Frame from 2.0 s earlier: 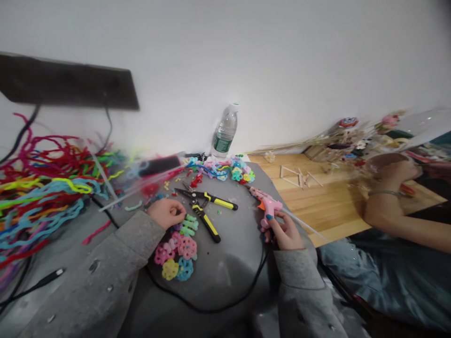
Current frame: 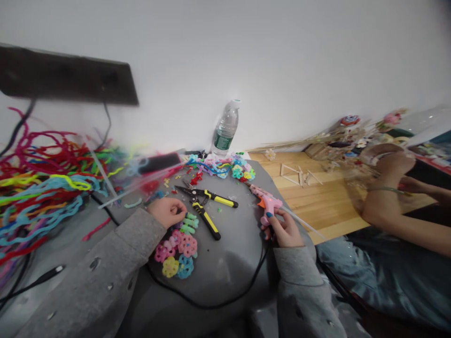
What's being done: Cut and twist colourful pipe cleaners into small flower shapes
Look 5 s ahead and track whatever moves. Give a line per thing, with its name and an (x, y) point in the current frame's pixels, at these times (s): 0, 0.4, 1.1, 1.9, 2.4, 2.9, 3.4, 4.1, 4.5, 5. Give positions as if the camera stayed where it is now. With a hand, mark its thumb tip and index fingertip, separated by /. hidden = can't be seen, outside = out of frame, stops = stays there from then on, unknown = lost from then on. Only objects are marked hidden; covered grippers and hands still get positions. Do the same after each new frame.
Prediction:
pink hot glue gun: (269, 202) (269, 203) (270, 202) (280, 203) (265, 204) stops
right hand: (267, 212)/(270, 212) (267, 212)/(270, 212) (268, 212)/(270, 212) (283, 219)/(280, 214) (273, 220)/(269, 215) stops

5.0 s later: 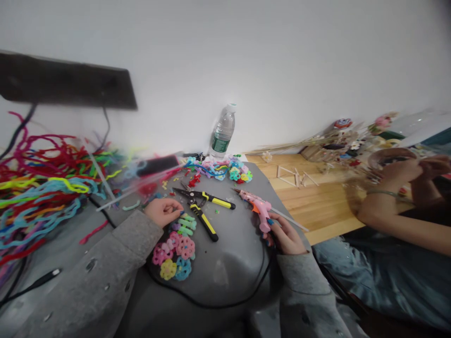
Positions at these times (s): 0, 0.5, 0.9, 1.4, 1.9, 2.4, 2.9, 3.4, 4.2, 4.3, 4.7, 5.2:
pipe cleaner flower bouquet: (177, 247) (177, 247) (178, 247) (177, 237) stops
left hand: (181, 211)/(180, 213) (180, 211)/(178, 213) (182, 220)/(178, 222) (179, 213)/(176, 213) (176, 204)/(178, 204) (168, 222)/(168, 222) (165, 221)/(167, 223) (166, 210)/(167, 210) (174, 216)/(176, 212) stops
right hand: (268, 219)/(265, 217) (268, 219)/(265, 217) (267, 219)/(264, 217) (267, 219)/(264, 217) (268, 219)/(264, 217) (268, 219)/(264, 217) (260, 226)/(264, 224) (264, 223)/(269, 225) (182, 216)/(183, 214) (184, 214)/(184, 214) stops

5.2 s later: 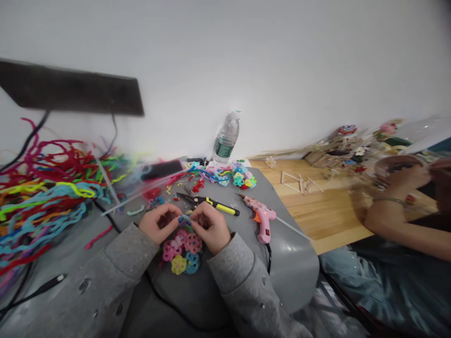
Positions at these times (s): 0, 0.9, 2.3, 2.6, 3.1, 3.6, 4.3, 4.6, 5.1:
short pale green pipe cleaner piece: (185, 217) (188, 219) (186, 217) (199, 211) (209, 204) (187, 214) stops
left hand: (180, 219)/(180, 218) (182, 223)/(182, 221) (180, 216)/(177, 223) (162, 204)/(161, 208) (171, 209)/(173, 210) (177, 215)/(182, 214) (181, 218)/(183, 218) (180, 216)/(182, 216) (178, 216)/(182, 217)
right hand: (190, 221)/(191, 222) (192, 224)/(195, 225) (191, 221)/(193, 221) (199, 215)/(201, 218) (212, 202)/(211, 211) (197, 216)/(191, 207) (191, 218)/(190, 220) stops

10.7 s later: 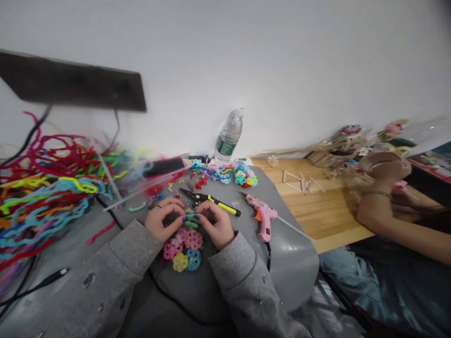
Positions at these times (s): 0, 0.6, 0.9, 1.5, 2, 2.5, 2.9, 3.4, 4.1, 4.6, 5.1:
left hand: (182, 216)/(183, 218) (183, 219)/(185, 221) (180, 214)/(182, 217) (183, 217)/(184, 220) (182, 219)/(184, 222) (184, 219)/(185, 222) (183, 212)/(183, 215) (184, 218)/(185, 219) (188, 223)/(188, 226) (188, 225)/(188, 227) (184, 216)/(185, 219)

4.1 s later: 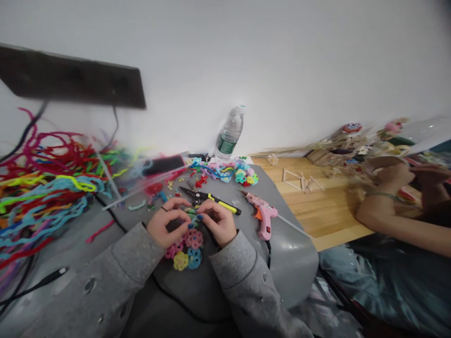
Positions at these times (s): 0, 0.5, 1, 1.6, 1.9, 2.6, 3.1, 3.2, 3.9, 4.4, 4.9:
left hand: (188, 222)/(188, 225) (188, 224)/(188, 226) (185, 215)/(186, 218) (182, 210)/(186, 212) (184, 214)/(186, 215) (190, 224)/(190, 225) (184, 213)/(185, 214) (185, 212)/(186, 215) (192, 225)/(192, 226) (193, 225)/(192, 227) (187, 219)/(191, 221)

